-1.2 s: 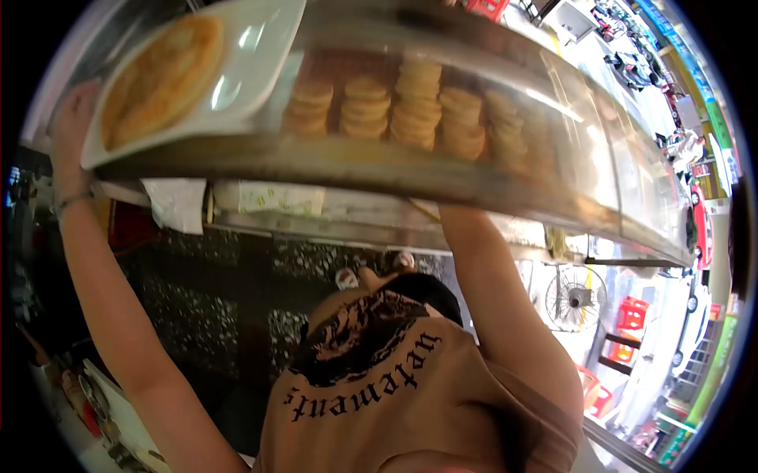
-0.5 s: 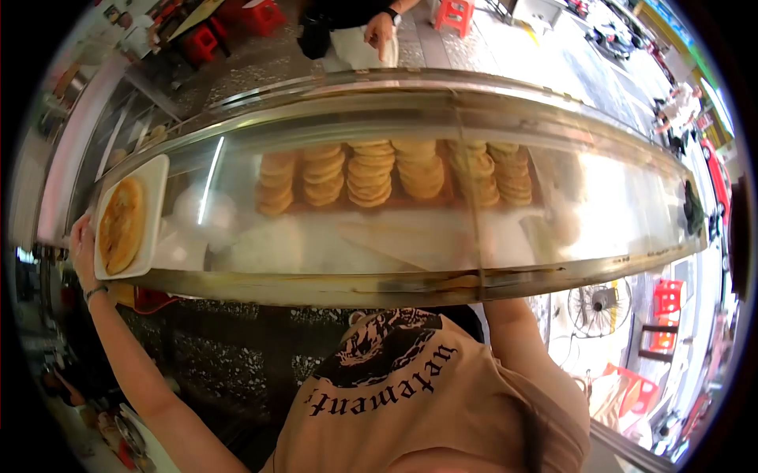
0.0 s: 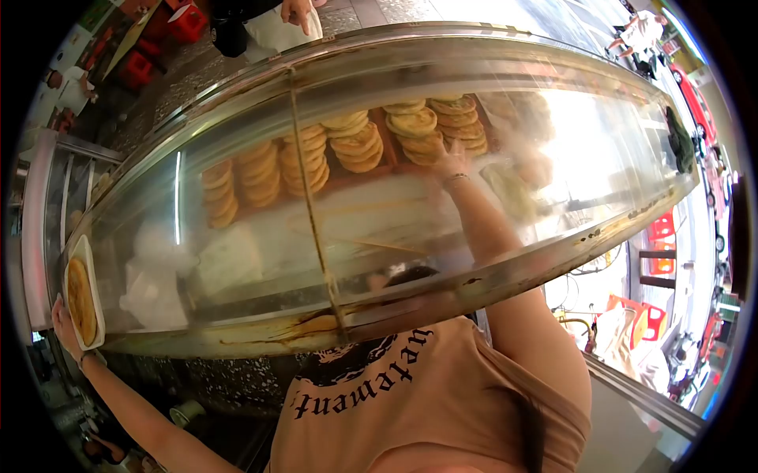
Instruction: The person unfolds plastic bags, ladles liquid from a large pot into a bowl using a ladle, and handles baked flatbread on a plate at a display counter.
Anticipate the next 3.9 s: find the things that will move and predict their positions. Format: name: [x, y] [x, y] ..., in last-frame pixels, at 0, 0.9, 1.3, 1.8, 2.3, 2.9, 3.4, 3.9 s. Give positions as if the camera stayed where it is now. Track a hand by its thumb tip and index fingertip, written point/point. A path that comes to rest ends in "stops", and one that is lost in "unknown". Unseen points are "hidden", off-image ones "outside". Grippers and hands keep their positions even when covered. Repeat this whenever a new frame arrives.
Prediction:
clear plastic sheet: [519, 124] [519, 124] [525, 115] [547, 125] [552, 122] [552, 122] [544, 125] [591, 122]
left hand: [59, 305]/[58, 296] [59, 353]/[56, 353] outside/[84, 396] [524, 232]/[409, 137] [466, 229]/[375, 136] [500, 205]/[406, 116] [507, 176]/[401, 95] [494, 176]/[357, 106]
right hand: [441, 157]/[441, 133] [487, 154]/[496, 131] [538, 134]/[540, 129] [509, 125]/[504, 119] [491, 214]/[482, 189] [493, 220]/[482, 187] [501, 159]/[499, 147] [575, 100]/[576, 94]

